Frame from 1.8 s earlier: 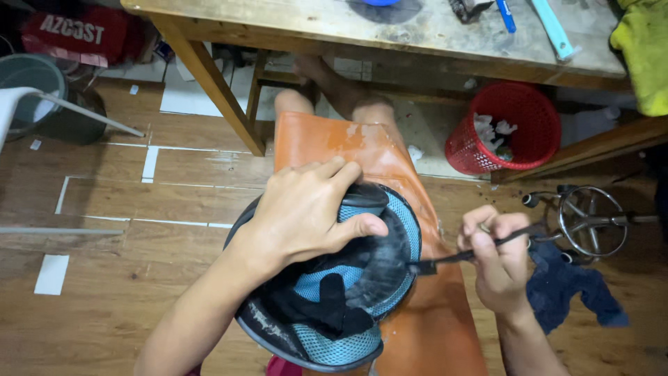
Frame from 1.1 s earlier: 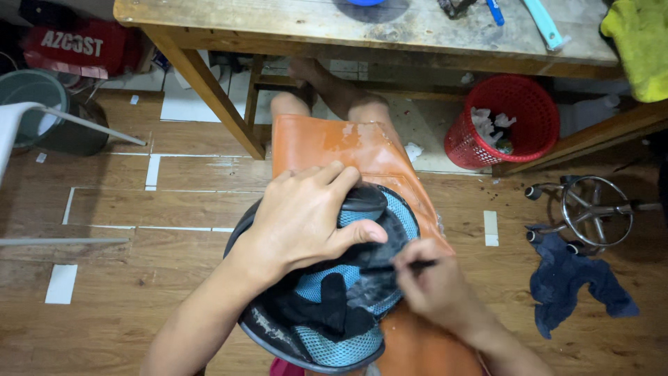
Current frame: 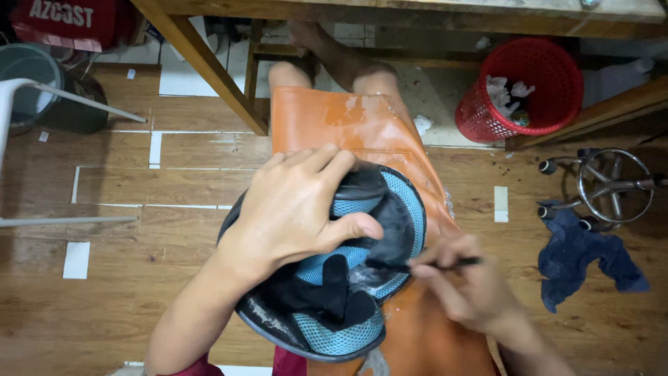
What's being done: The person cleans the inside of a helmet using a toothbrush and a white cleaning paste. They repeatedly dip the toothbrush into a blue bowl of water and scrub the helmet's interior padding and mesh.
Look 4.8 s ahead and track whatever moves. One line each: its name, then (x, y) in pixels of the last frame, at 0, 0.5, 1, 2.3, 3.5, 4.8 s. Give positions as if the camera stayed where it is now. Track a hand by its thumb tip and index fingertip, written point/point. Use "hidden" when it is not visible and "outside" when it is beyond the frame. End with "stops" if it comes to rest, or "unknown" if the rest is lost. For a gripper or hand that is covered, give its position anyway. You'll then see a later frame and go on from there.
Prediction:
black helmet with blue mesh lining: (326, 263) (326, 261) (324, 260) (293, 247) (323, 230) (333, 228)
black toothbrush: (422, 267) (391, 258) (468, 237) outside (429, 160) (415, 192)
left hand: (385, 234)/(345, 176) (387, 235)/(350, 173) (381, 228)/(338, 177) (318, 217)/(303, 165) (369, 137)/(347, 135) (378, 135)/(354, 132)
right hand: (414, 269)/(421, 270) (398, 262)/(410, 266) (457, 235)/(481, 235) outside (412, 168)/(426, 169) (425, 175)/(435, 168)

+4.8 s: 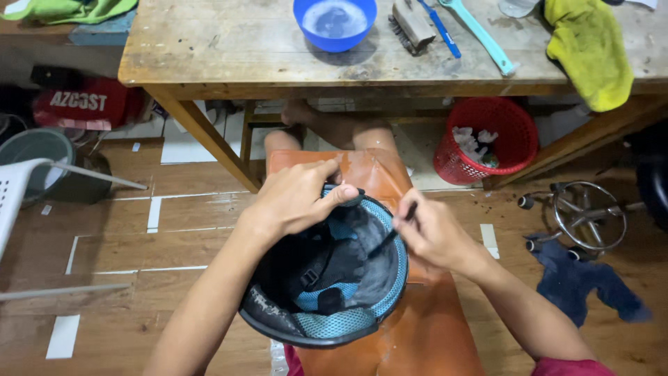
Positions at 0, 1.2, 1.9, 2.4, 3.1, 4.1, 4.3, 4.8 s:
black helmet with blue mesh lining: (324, 266) (301, 288) (305, 291) (299, 295) (266, 275) (317, 299) (321, 296) (316, 292)
black toothbrush: (395, 231) (415, 273) (407, 259) (379, 253) outside (413, 282) (409, 301) (402, 308)
left hand: (355, 184)/(337, 183) (351, 220)/(325, 202) (356, 230)/(326, 196) (330, 223)/(307, 205) (233, 225)/(284, 196) (361, 235)/(348, 197) (366, 242)/(350, 194) (359, 257)/(355, 204)
right hand: (401, 216)/(408, 209) (427, 248)/(443, 236) (400, 254)/(414, 256) (392, 240)/(408, 240) outside (419, 282)/(437, 285) (425, 283)/(440, 284) (399, 318)/(405, 319)

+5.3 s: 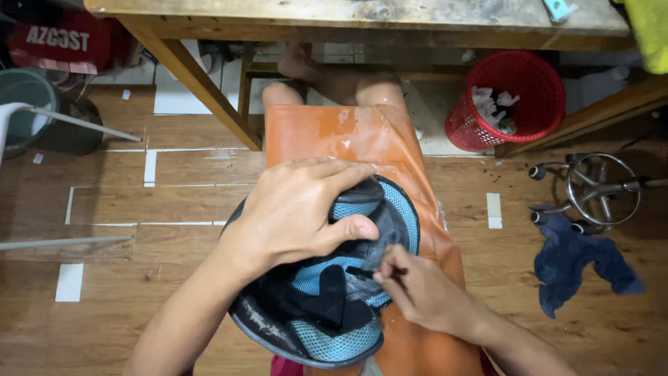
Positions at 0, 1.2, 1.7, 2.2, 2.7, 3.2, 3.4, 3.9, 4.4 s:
black toothbrush: (376, 275) (392, 267) (438, 248) (425, 241) (388, 268) (460, 249) (464, 246) (431, 261) (452, 232)
left hand: (375, 230)/(371, 167) (386, 220)/(356, 176) (393, 225)/(361, 175) (399, 221)/(368, 166) (398, 229)/(366, 171) (386, 224)/(351, 181) (384, 226)/(347, 181) (380, 220)/(346, 180) (372, 214)/(346, 174)
right hand: (386, 276)/(393, 278) (413, 271)/(418, 274) (435, 248)/(440, 252) (430, 237)/(429, 244) (413, 254)/(411, 256) (461, 244)/(479, 245) (461, 244)/(476, 242) (436, 251)/(453, 252) (450, 227)/(468, 224)

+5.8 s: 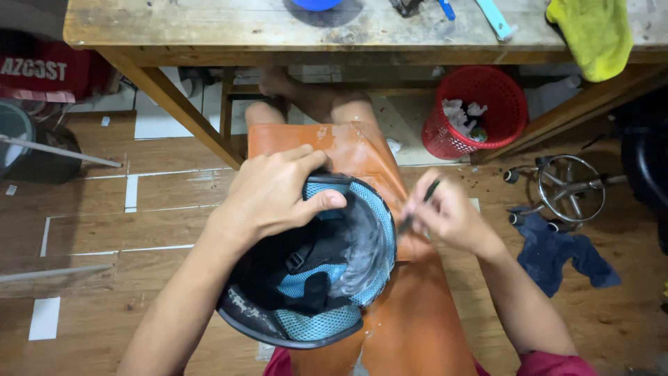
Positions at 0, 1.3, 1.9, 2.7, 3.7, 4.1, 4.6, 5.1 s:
black toothbrush: (417, 206) (365, 201) (377, 205) (361, 220) (388, 254) (376, 265) (369, 265) (395, 286)
left hand: (344, 196)/(326, 172) (345, 199)/(325, 173) (344, 202)/(325, 173) (344, 204)/(325, 177) (348, 203)/(320, 175) (351, 205)/(320, 176) (358, 214)/(325, 179) (351, 214)/(323, 178)
right hand: (404, 205)/(413, 200) (365, 198)/(376, 209) (365, 202)/(368, 209) (360, 215)/(361, 223) (382, 257)/(397, 254) (381, 270)/(389, 267) (372, 268)/(381, 266) (384, 294)/(401, 294)

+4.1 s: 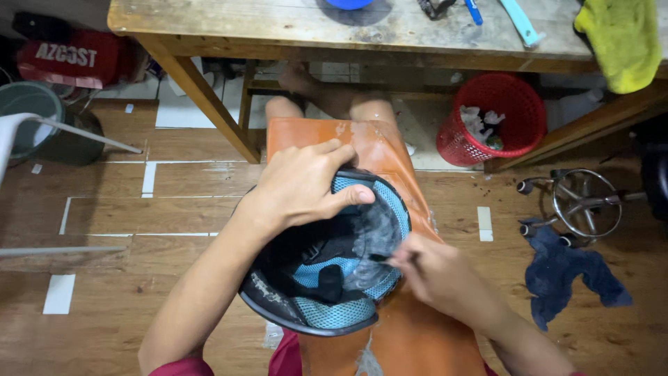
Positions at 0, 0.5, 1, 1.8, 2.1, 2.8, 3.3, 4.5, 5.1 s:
black helmet with blue mesh lining: (325, 252) (323, 257) (322, 254) (324, 254) (326, 255) (328, 258) (329, 252) (320, 249) (298, 257)
black toothbrush: (392, 259) (385, 259) (411, 279) (422, 280) (400, 268) (383, 255) (427, 243) (367, 196) outside
left hand: (375, 196)/(345, 169) (382, 205)/(349, 171) (375, 205)/(348, 170) (367, 212)/(341, 168) (369, 215)/(345, 169) (380, 213)/(349, 172) (378, 200)/(350, 168) (365, 173)/(345, 167) (294, 184)/(301, 171)
right hand: (396, 264)/(405, 262) (388, 262)/(397, 260) (400, 287)/(417, 288) (423, 291)/(419, 288) (398, 284)/(393, 275) (399, 262)/(396, 261) (420, 246)/(422, 245) (367, 201)/(368, 206) outside

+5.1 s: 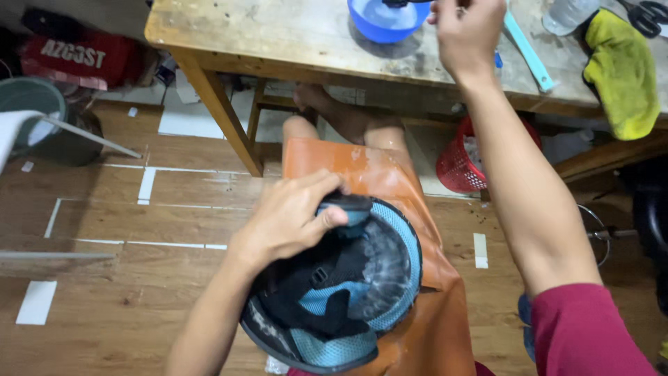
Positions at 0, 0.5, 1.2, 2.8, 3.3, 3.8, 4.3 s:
black helmet with blue mesh lining: (331, 284) (321, 278) (346, 284) (348, 271) stops
black toothbrush: (423, 1) (439, 111) (459, 244) (438, 224) (438, 225) (435, 224) (434, 221)
left hand: (346, 215)/(339, 198) (320, 209)/(331, 193) (364, 221)/(354, 199) unknown

